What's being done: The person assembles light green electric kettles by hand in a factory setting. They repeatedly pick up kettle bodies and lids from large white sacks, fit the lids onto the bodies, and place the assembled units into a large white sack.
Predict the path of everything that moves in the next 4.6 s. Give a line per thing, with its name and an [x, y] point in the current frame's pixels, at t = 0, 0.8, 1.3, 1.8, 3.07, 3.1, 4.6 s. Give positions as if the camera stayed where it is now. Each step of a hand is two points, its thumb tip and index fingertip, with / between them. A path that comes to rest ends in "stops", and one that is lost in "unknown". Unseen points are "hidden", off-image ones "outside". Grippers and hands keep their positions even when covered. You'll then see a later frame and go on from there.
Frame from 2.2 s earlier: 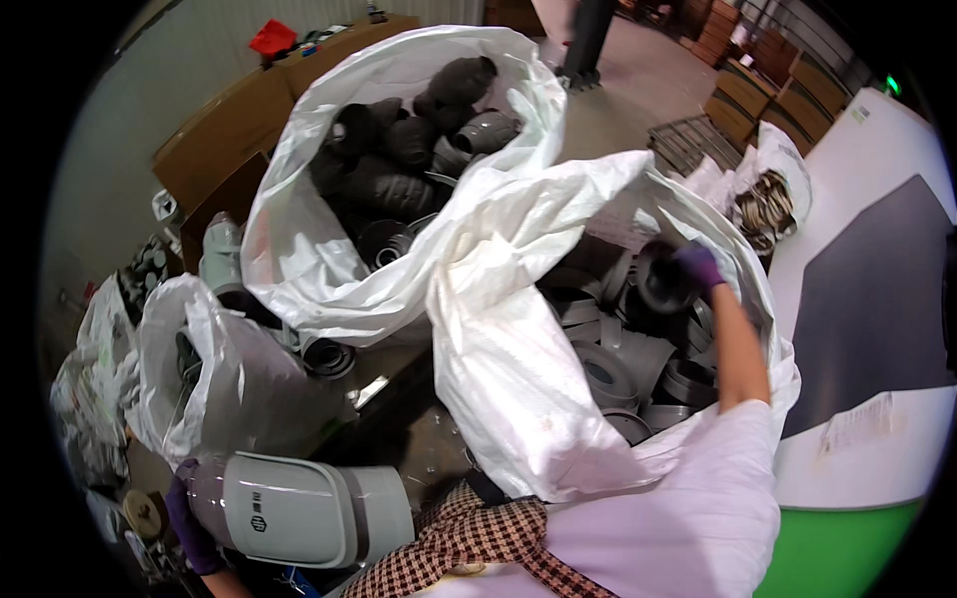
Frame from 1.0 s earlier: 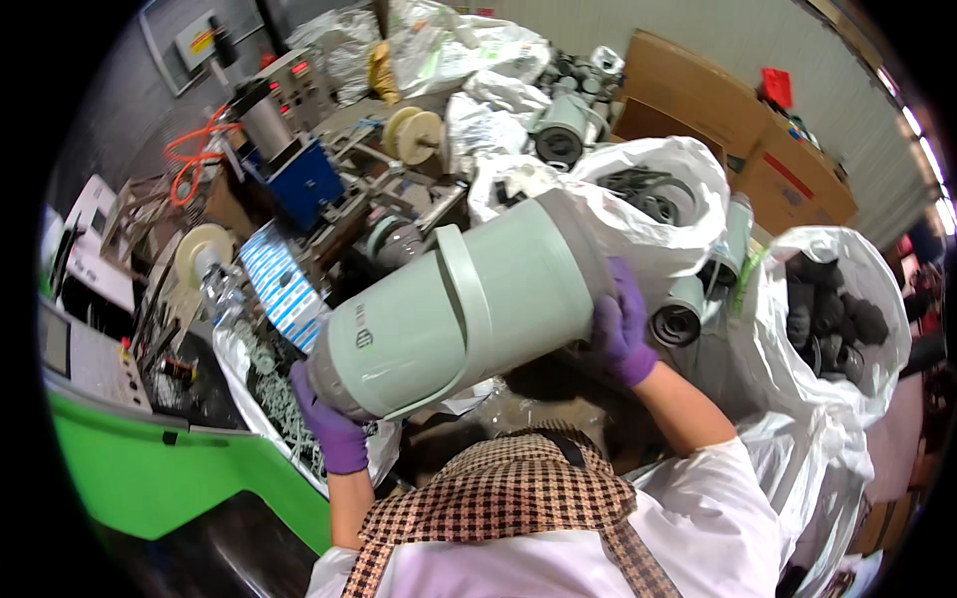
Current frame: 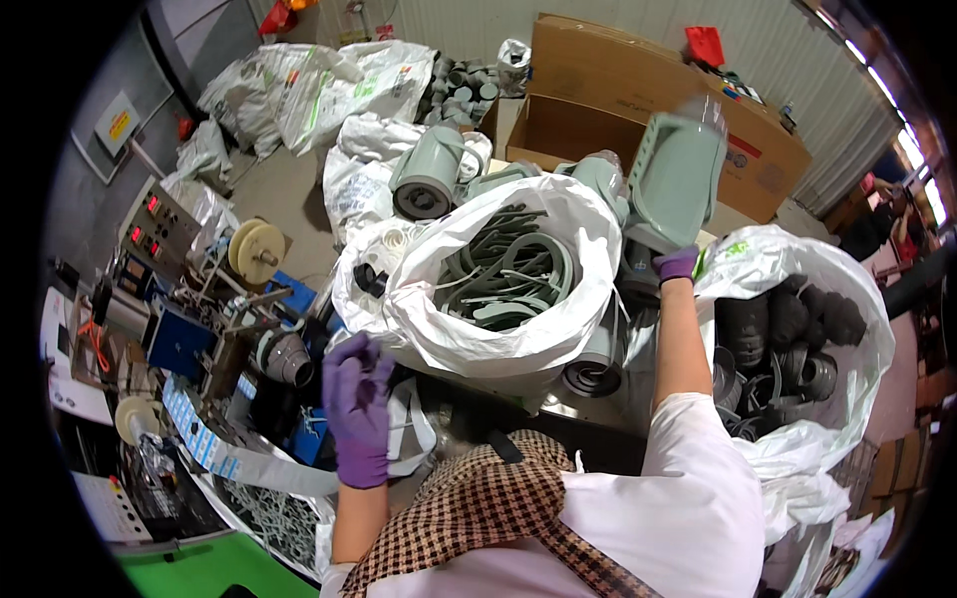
right hand: [670, 250]/[680, 242] [589, 345]/[594, 332] [481, 460]/[485, 458] [397, 479]/[396, 481] unknown

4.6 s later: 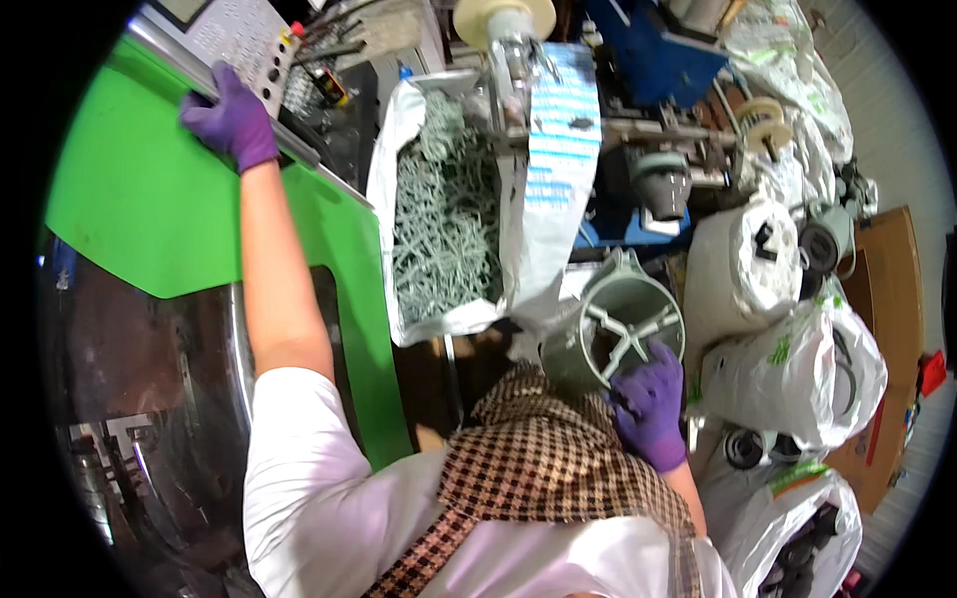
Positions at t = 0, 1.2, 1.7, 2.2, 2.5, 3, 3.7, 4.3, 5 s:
green sliding machine door with window: [194, 239] [225, 221] stops
light green kettle body: [613, 332] [678, 396] [693, 419] [701, 455] [704, 435] [711, 423] [616, 389] [676, 412] [558, 411]
grey domed kettle top: hidden hidden hidden [770, 517] [819, 547] [733, 395] [623, 257] [682, 320] [518, 325]
left hand: [220, 64]/[206, 85] [482, 255]/[468, 223] [777, 539]/[777, 541] [757, 517]/[759, 509] [822, 529]/[822, 530] [715, 388]/[726, 356] [636, 146]/[596, 120] [707, 249]/[697, 232] [523, 267]/[509, 251]
right hand: [611, 394]/[616, 380] [717, 383]/[704, 396] [697, 423]/[701, 409] [732, 428]/[742, 413] [728, 435]/[731, 422] [736, 402]/[762, 378] [713, 281]/[680, 278] [744, 293]/[713, 275] [543, 304]/[516, 263]

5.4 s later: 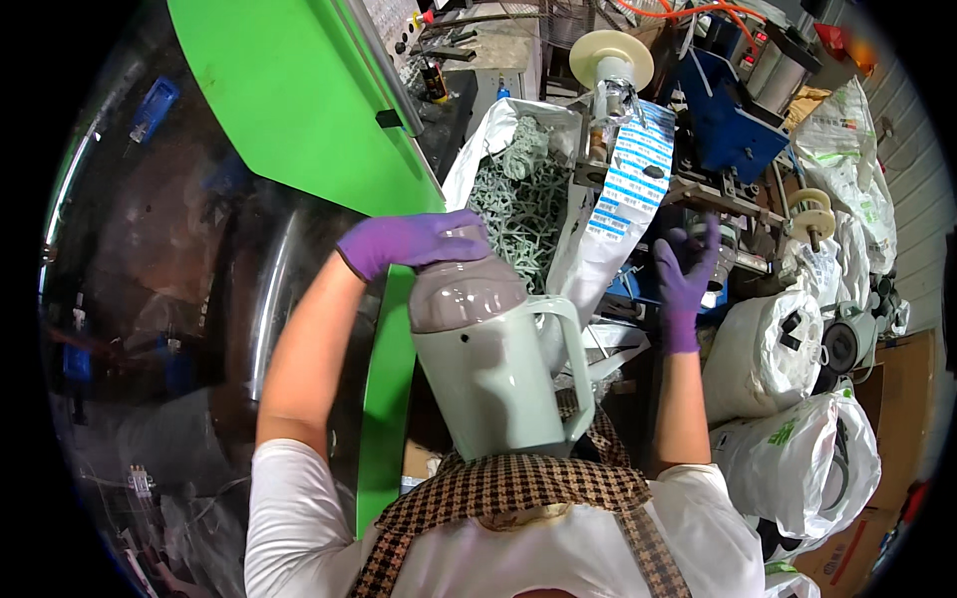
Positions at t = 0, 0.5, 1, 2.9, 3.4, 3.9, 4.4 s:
light green kettle body: [490, 381] [510, 346] [477, 259] [559, 317] [666, 251] [657, 211] [657, 211]
grey domed kettle top: [464, 284] [404, 261] [396, 373] [499, 405] [637, 293] [646, 240] [646, 240]
light green kettle with grey top: [715, 247] [715, 247] [715, 247] [695, 279] [700, 428] [784, 442] [768, 355]
small blue and white sticker: hidden hidden [617, 233] [638, 280] hidden hidden hidden
left hand: [479, 254]/[482, 238] [420, 220]/[427, 181] [381, 377]/[363, 345] [570, 443]/[521, 400] [689, 326]/[701, 306] [762, 432]/[799, 409] [856, 265]/[842, 256]
right hand: [650, 240]/[693, 217] [620, 225]/[641, 200] [623, 233]/[627, 226] [690, 333]/[705, 318] [698, 478]/[710, 450] [746, 451]/[763, 420] [819, 497]/[824, 512]

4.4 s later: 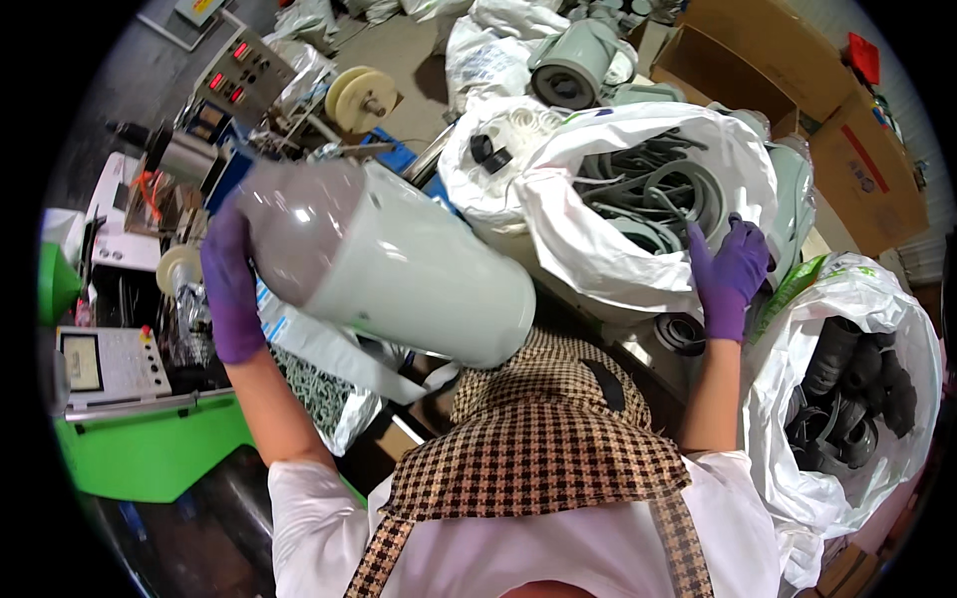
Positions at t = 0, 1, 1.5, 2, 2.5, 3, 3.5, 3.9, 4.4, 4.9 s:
light green kettle with grey top: [396, 262] [371, 379] [354, 404] [328, 430] [392, 446] [510, 397] [532, 383] [515, 368] [500, 354] [319, 355]
light green arched carry handle: [715, 202] [254, 242] [224, 262] [207, 292] [258, 396] [512, 429] [531, 429] [524, 411] [439, 368] [251, 396]
round grey kettle base: hidden hidden hidden hidden hidden hidden [732, 555] [749, 555] outside [239, 425]
left hand: [243, 205]/[270, 184] [248, 317]/[265, 286] [244, 391]/[261, 364] [251, 406]/[248, 386] [291, 347]/[304, 317] [509, 290]/[536, 280] [586, 289]/[619, 288] [500, 256]/[521, 248] [333, 342]/[350, 333] [257, 397]/[264, 377]
right hand: [696, 225]/[733, 223] [318, 248]/[311, 259] [333, 285]/[325, 274] [320, 362]/[308, 333] [326, 519]/[306, 474] outside/[765, 596] [751, 538]/[747, 541] [762, 547]/[768, 549] [711, 515]/[774, 473] [350, 426]/[312, 364]

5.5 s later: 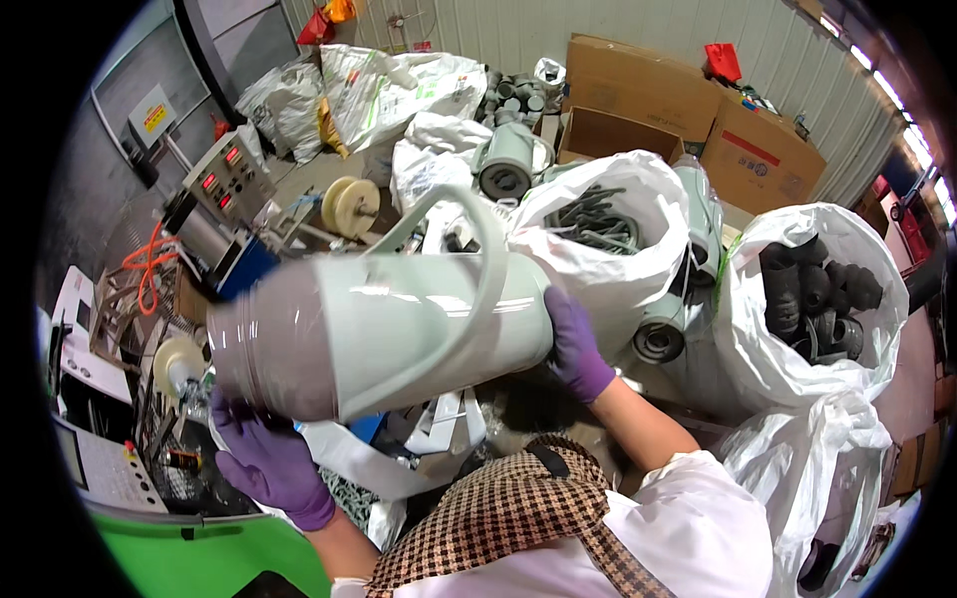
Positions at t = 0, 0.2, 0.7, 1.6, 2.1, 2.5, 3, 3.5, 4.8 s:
green sliding machine door with window: [202, 565] [202, 565] [202, 565] [202, 565] [198, 585] [202, 586] outside hidden hidden
light green kettle with grey top: [389, 332] [439, 145] [578, 131] [574, 144] stops
light green arched carry handle: [490, 262] [380, 246] [617, 133] hidden hidden hidden hidden hidden hidden
round grey kettle base: [549, 311] [575, 218] [581, 178] [561, 182] hidden hidden hidden hidden hidden
left hand: [222, 457]/[217, 390] [290, 346]/[246, 257] [444, 388]/[435, 372] [296, 527]/[279, 519] [114, 494]/[115, 488] [114, 486]/[120, 487] outside unknown
right hand: [526, 322]/[530, 279] [569, 192]/[549, 170] [609, 163]/[592, 151] [615, 146]/[617, 140] [429, 387]/[364, 406] [407, 432]/[373, 461] [353, 446]/[362, 452] [333, 512]/[339, 517] outside

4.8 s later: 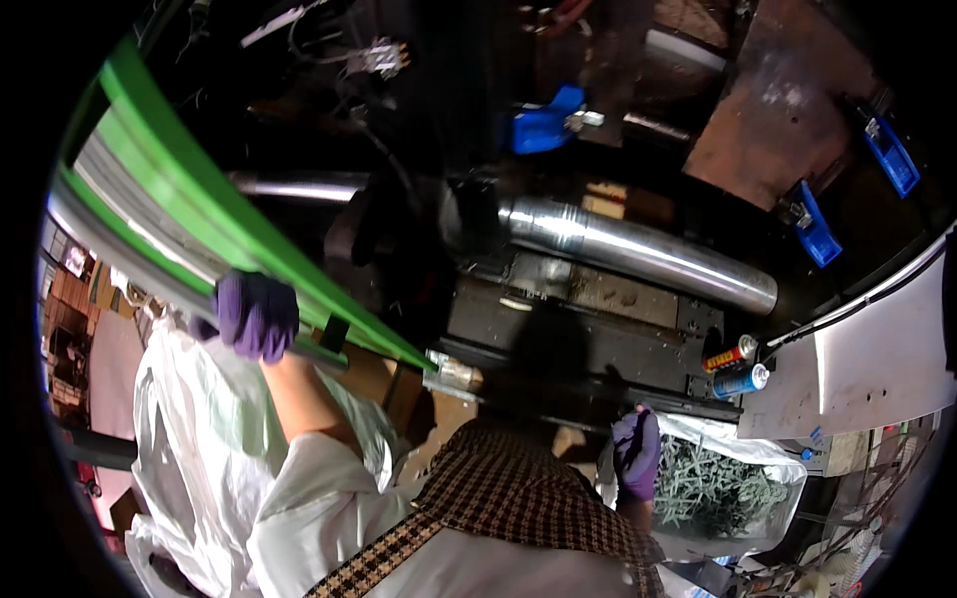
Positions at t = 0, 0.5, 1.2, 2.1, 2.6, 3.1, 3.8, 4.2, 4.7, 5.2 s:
green sliding machine door with window: [209, 224] [189, 270] [209, 230] [823, 361] [843, 474] stops
light green kettle body: hidden [598, 17] [637, 61] outside outside outside outside outside outside outside
left hand: [194, 335]/[227, 344] [213, 362]/[244, 366] [229, 355]/[256, 359] [876, 425]/[871, 417] [857, 516]/[871, 494] outside outside outside outside outside
right hand: [652, 416]/[642, 407] [648, 69]/[662, 64] [704, 102]/[699, 97] outside outside outside outside outside outside outside

